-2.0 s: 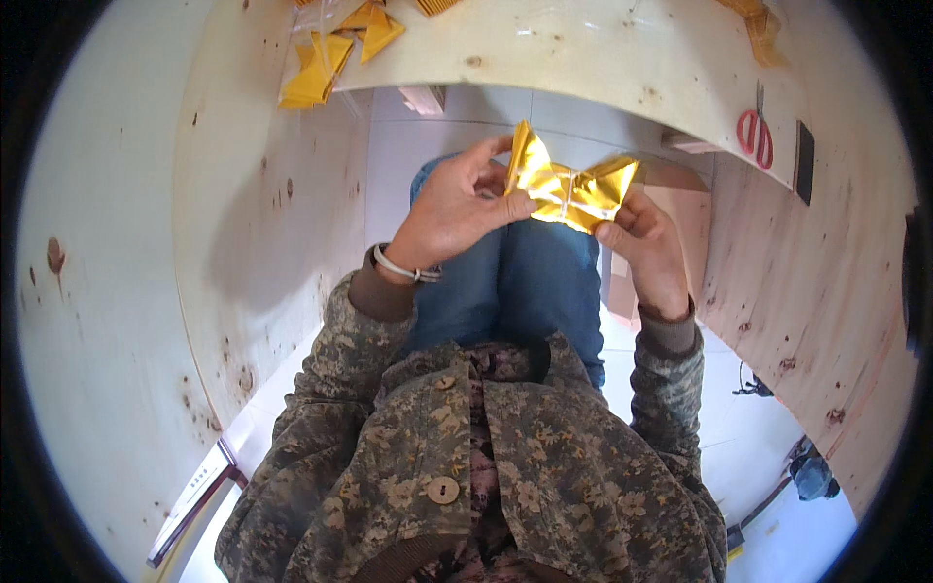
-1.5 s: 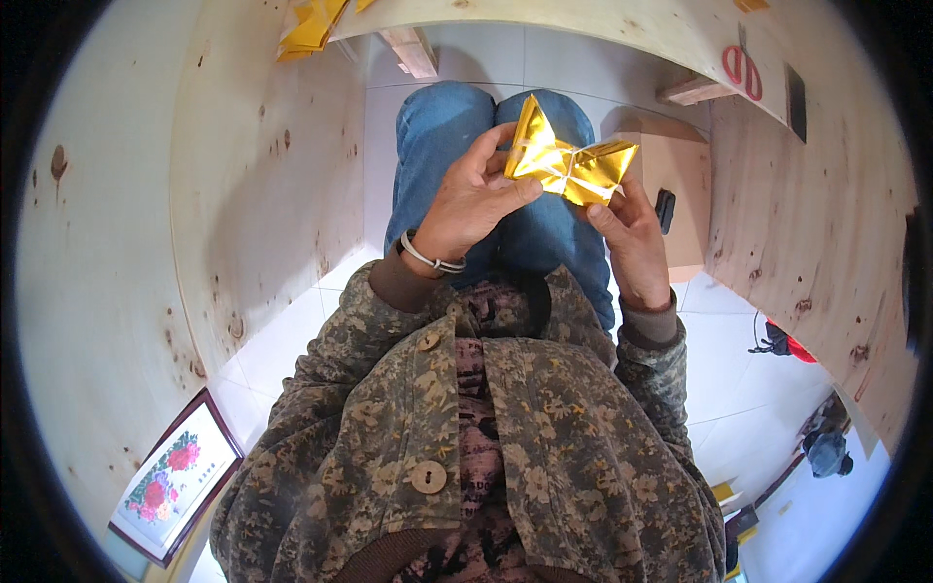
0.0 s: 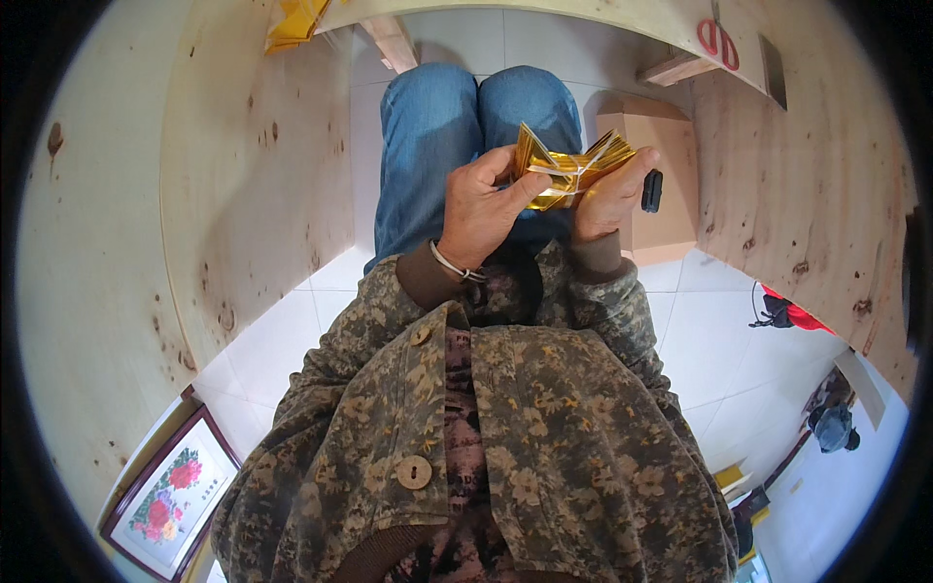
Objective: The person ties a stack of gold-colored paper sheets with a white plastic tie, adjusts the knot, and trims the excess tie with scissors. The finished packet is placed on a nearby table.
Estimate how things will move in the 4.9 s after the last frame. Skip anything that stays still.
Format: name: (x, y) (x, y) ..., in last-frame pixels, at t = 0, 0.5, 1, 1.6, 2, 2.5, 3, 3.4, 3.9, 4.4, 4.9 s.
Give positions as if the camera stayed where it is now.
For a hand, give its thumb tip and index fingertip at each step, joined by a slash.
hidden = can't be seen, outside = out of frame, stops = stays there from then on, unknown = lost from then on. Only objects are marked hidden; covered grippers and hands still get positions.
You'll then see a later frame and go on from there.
tied bundle of gold paper sheets: (573, 172) (550, 161) (528, 165) (498, 127) (506, 120) stops
red-handled scissors: (717, 34) (717, 34) (717, 34) (717, 34) (717, 34) (721, 44) (735, 66) (695, 108) (540, 197) (519, 171) (517, 165)
left hand: (548, 176)/(537, 153) (510, 126)/(516, 134) (482, 122)/(485, 117) (454, 114)/(437, 93) (466, 118)/(462, 92) (479, 120)/(474, 99) (504, 129)/(489, 117) (483, 123)/(478, 111) stops
right hand: (655, 156)/(611, 146) (583, 181)/(575, 164) (555, 193)/(560, 174) (605, 127)/(604, 122) (728, 49)/(736, 49) (714, 46)/(735, 56) (726, 66)/(738, 78) (719, 124)/(687, 128) (570, 190)/(526, 243) (542, 159)/(503, 218) (539, 155)/(507, 212)

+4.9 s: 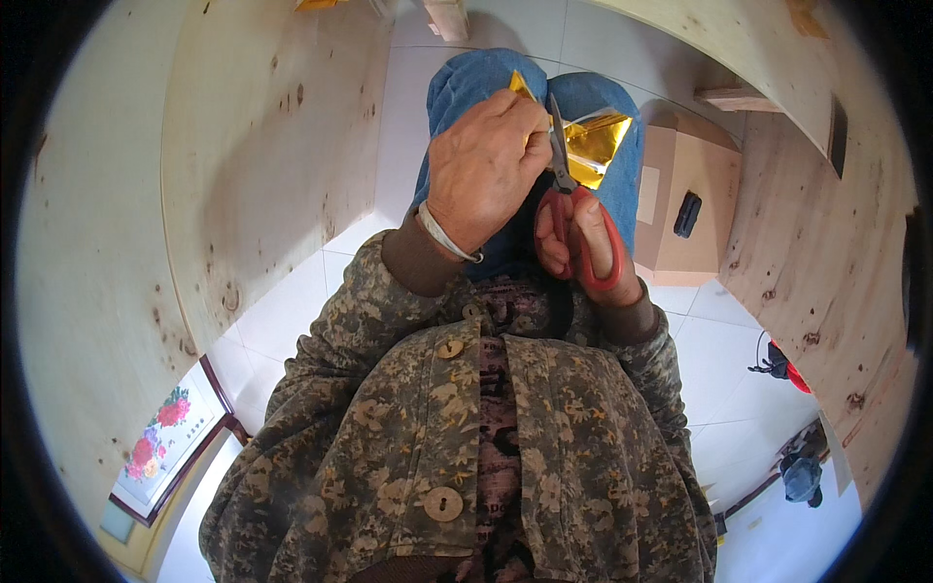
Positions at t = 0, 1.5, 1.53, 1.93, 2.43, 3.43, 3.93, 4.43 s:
red-handled scissors: (571, 201) (585, 206) (589, 206) (608, 208) (631, 229) (615, 223) (608, 193) (605, 183)
left hand: (542, 132)/(538, 129) (541, 126)/(540, 118) (538, 120)/(536, 112) outside (531, 13)/(518, 4) (595, 109)/(577, 101) stops
right hand: (596, 190)/(546, 237) (600, 201)/(550, 231) (605, 204)/(552, 230) (620, 217)/(560, 228) (622, 234)/(597, 248) (577, 239)/(624, 238) (574, 211)/(629, 205) (569, 204)/(625, 193)

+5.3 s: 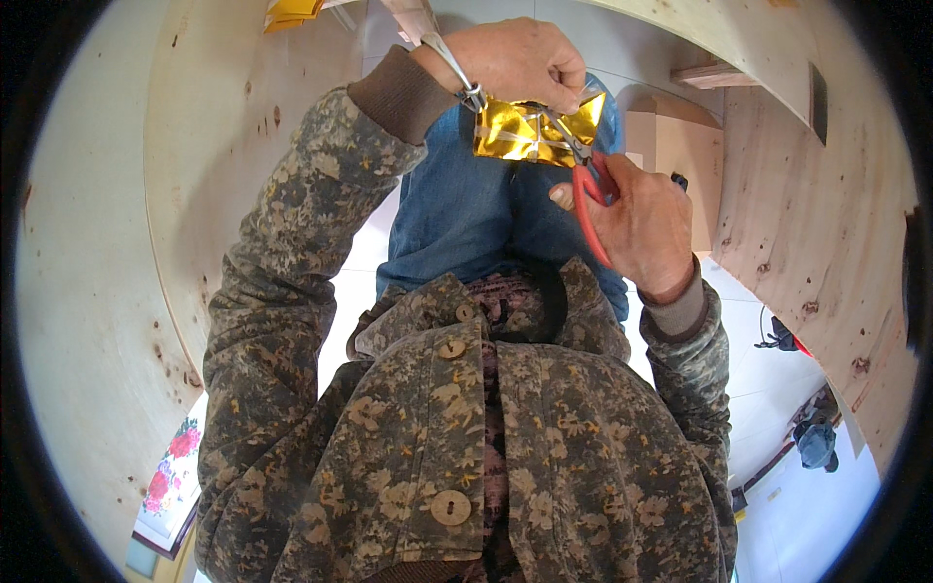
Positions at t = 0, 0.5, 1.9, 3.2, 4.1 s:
tied bundle of gold paper sheets: (535, 133) (538, 133) (558, 131) (558, 127) (543, 125)
red-handled scissors: (588, 175) (591, 174) (571, 191) (561, 179) (646, 154)
left hand: (573, 106)/(554, 99) (565, 90)/(544, 83) (525, 106)/(519, 102) (526, 110)/(516, 108) (440, 19)/(435, 19)
right hand: (551, 197)/(603, 179) (559, 210)/(609, 177) (609, 163)/(536, 228) (598, 150)/(528, 218) (610, 168)/(607, 167)

